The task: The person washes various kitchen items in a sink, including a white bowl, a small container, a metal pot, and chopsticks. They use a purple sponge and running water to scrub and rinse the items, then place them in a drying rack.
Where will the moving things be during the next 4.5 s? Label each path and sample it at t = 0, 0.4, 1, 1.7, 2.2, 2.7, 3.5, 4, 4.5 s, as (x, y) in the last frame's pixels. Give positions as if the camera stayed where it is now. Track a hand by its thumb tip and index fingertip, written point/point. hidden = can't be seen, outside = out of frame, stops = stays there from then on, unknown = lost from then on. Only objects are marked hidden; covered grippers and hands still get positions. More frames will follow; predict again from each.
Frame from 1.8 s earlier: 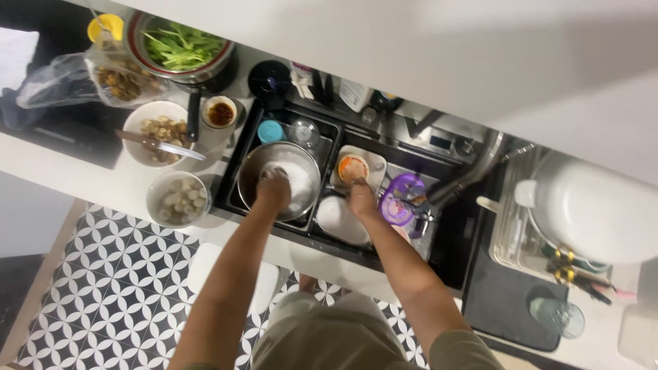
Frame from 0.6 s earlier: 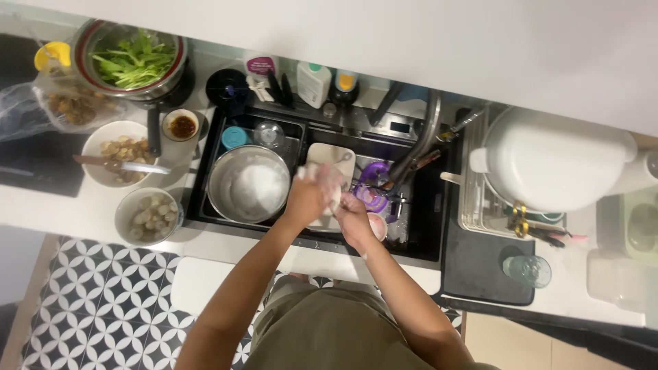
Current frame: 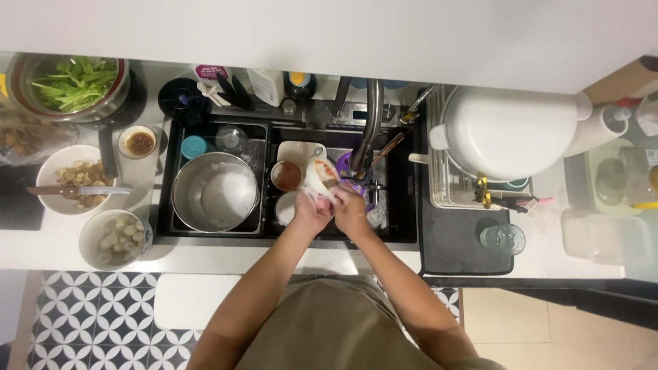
small bowl with orange pattern: (322, 176) (328, 187) (338, 192) (327, 186) (337, 201) (337, 202) (347, 216) stops
pink soapy sponge: (320, 201) (309, 204) (334, 201) (329, 195) (329, 200) (330, 199) (221, 190) (229, 187) (220, 177)
left hand: (310, 178)/(321, 179) (323, 189)/(315, 181) (340, 222)/(342, 217) (327, 217)/(337, 197) (327, 223)/(330, 213) (321, 211)/(325, 217) (227, 195)/(221, 197) (235, 197)/(234, 186) (228, 168)/(229, 167)
right hand: (329, 191)/(327, 197) (334, 190)/(340, 170) (348, 173)/(338, 177) (332, 162)/(329, 170) (338, 169)/(328, 187) (336, 177)/(331, 182) (359, 216)/(365, 210) (293, 189)/(293, 184) (300, 164)/(295, 166)

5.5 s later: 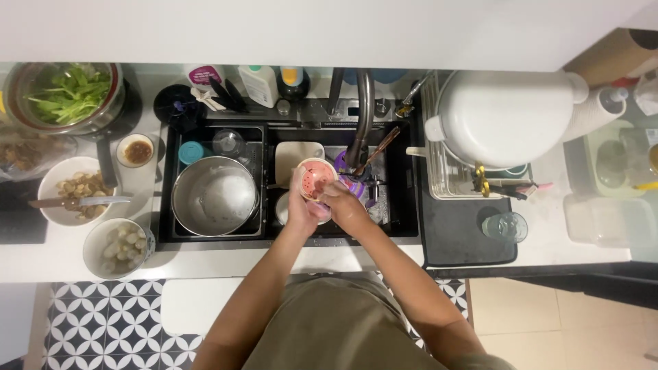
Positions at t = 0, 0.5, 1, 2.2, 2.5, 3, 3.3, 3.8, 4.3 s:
small bowl with pink watermelon pattern: (317, 179) (332, 191) (336, 199) (331, 186) (336, 188) (349, 213) (362, 206) stops
pink soapy sponge: (317, 210) (310, 215) (327, 200) (333, 196) (333, 200) (220, 192) (225, 195) (223, 193) (218, 193)
metal spoons: (280, 186) (280, 186) (280, 186) (280, 186) (280, 186) (280, 186) (277, 173) (266, 169) (287, 172)
left hand: (299, 165)/(314, 170) (326, 194)/(321, 199) (333, 223)/(328, 216) (343, 217)/(341, 195) (337, 211)/(341, 193) (225, 186)/(215, 207) (230, 202)/(228, 199) (220, 205)/(217, 194) (218, 208)/(216, 199)
right hand: (322, 200)/(315, 201) (338, 184)/(333, 178) (339, 171)/(329, 194) (337, 164)/(331, 171) (336, 181)/(332, 181) (363, 201)/(368, 204) (304, 186)/(302, 177) (288, 172)/(297, 173) (309, 154)/(321, 152)

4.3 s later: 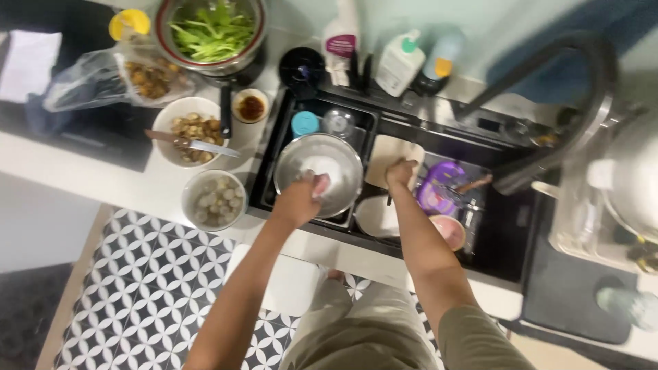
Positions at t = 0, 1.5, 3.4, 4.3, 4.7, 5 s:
pink soapy sponge: (320, 184) (404, 190) (420, 208) (413, 201) (401, 206) (338, 178)
metal spoons: (397, 183) (440, 218) (446, 233) (459, 223) (472, 248) (484, 245)
left hand: (318, 200)/(313, 189) (414, 191)/(400, 180) (424, 215)/(421, 194) (424, 196)/(420, 189) (409, 202)/(400, 194) (346, 177)/(324, 166)
right hand: (398, 161)/(411, 162) (416, 218)/(418, 224) (424, 226)/(428, 238) (438, 223)/(451, 237) (463, 253)/(469, 233) (437, 241)/(454, 228)

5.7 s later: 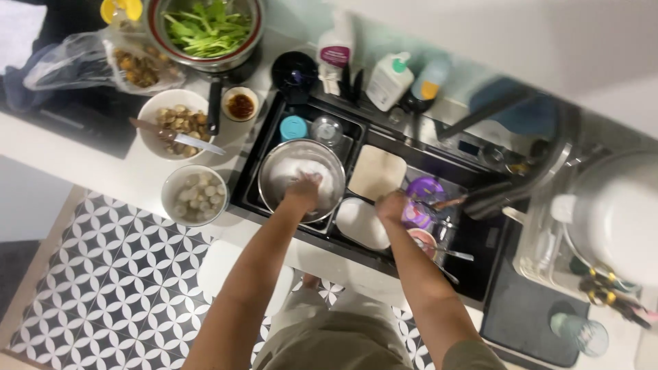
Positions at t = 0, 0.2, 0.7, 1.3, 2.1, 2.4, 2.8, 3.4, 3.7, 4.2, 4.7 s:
pink soapy sponge: (311, 180) (306, 187) (302, 183) (412, 204) (431, 219) (404, 228) (435, 251) (386, 193) (416, 206) (446, 227) (417, 212)
square white dish: (377, 174) (377, 174) (383, 173) (401, 220) (442, 251) (439, 233) (438, 227) (442, 239) (435, 241) (419, 227) (425, 239)
left hand: (313, 197)/(319, 181) (309, 201)/(314, 187) (304, 185)/(305, 188) (413, 222)/(414, 205) (418, 232)/(432, 219) (407, 245)/(404, 234) (432, 263)/(441, 241) (393, 206)/(387, 201) (414, 225)/(416, 208) (449, 243)/(452, 232) (414, 231)/(422, 208)
right hand: (381, 198)/(391, 197) (381, 194)/(390, 194) (391, 185)/(400, 173) (440, 226)/(442, 210) (480, 247)/(474, 229) (475, 233)/(475, 217) (477, 238)/(477, 222) (482, 236)/(481, 222) (477, 236)/(470, 221) (471, 229)/(459, 213) (455, 223)/(450, 213)

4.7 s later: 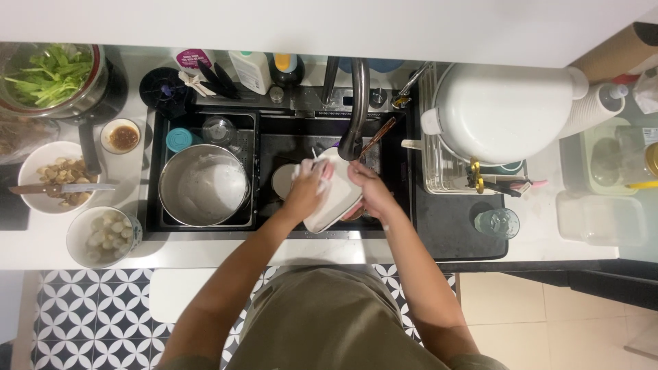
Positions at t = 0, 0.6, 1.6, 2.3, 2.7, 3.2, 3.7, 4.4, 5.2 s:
pink soapy sponge: (323, 171) (305, 179) (325, 166) (299, 186) (290, 165) (322, 168) (216, 175) (218, 186) (222, 192)
square white dish: (331, 191) (327, 191) (325, 184) (313, 166) (310, 179) (305, 174) (289, 182) (297, 184) (308, 185)
left hand: (327, 188)/(326, 165) (305, 210)/(327, 182) (328, 178)/(323, 159) (307, 184)/(301, 178) (303, 181)/(285, 159) (328, 187)/(325, 166) (220, 186)/(218, 178) (227, 190)/(216, 184) (299, 150)/(294, 117)
right hand: (347, 166)/(349, 160) (342, 174)/(341, 176) (329, 201)/(330, 182) (312, 177)/(317, 176) (321, 173)/(317, 175) (332, 156)/(318, 160) (294, 200)/(300, 192) (297, 209)/(304, 203) (334, 202)/(328, 198)

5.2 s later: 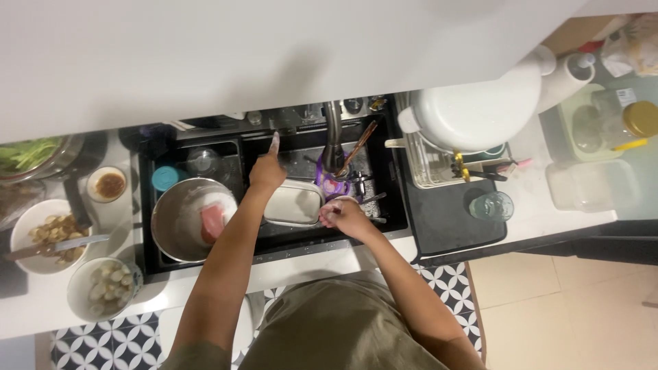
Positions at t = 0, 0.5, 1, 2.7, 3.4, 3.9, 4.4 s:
left hand: (284, 170)/(274, 139) (319, 174)/(322, 172) (344, 143)/(335, 151) (344, 168)/(337, 166) (323, 155)/(330, 148) (301, 154)/(311, 162) (313, 156)/(303, 164)
right hand: (327, 215)/(320, 212) (338, 167)/(334, 167) (342, 136)/(324, 149) (338, 157)/(338, 161) (331, 157)/(332, 162) (338, 159)/(332, 158) (335, 179)/(330, 175)

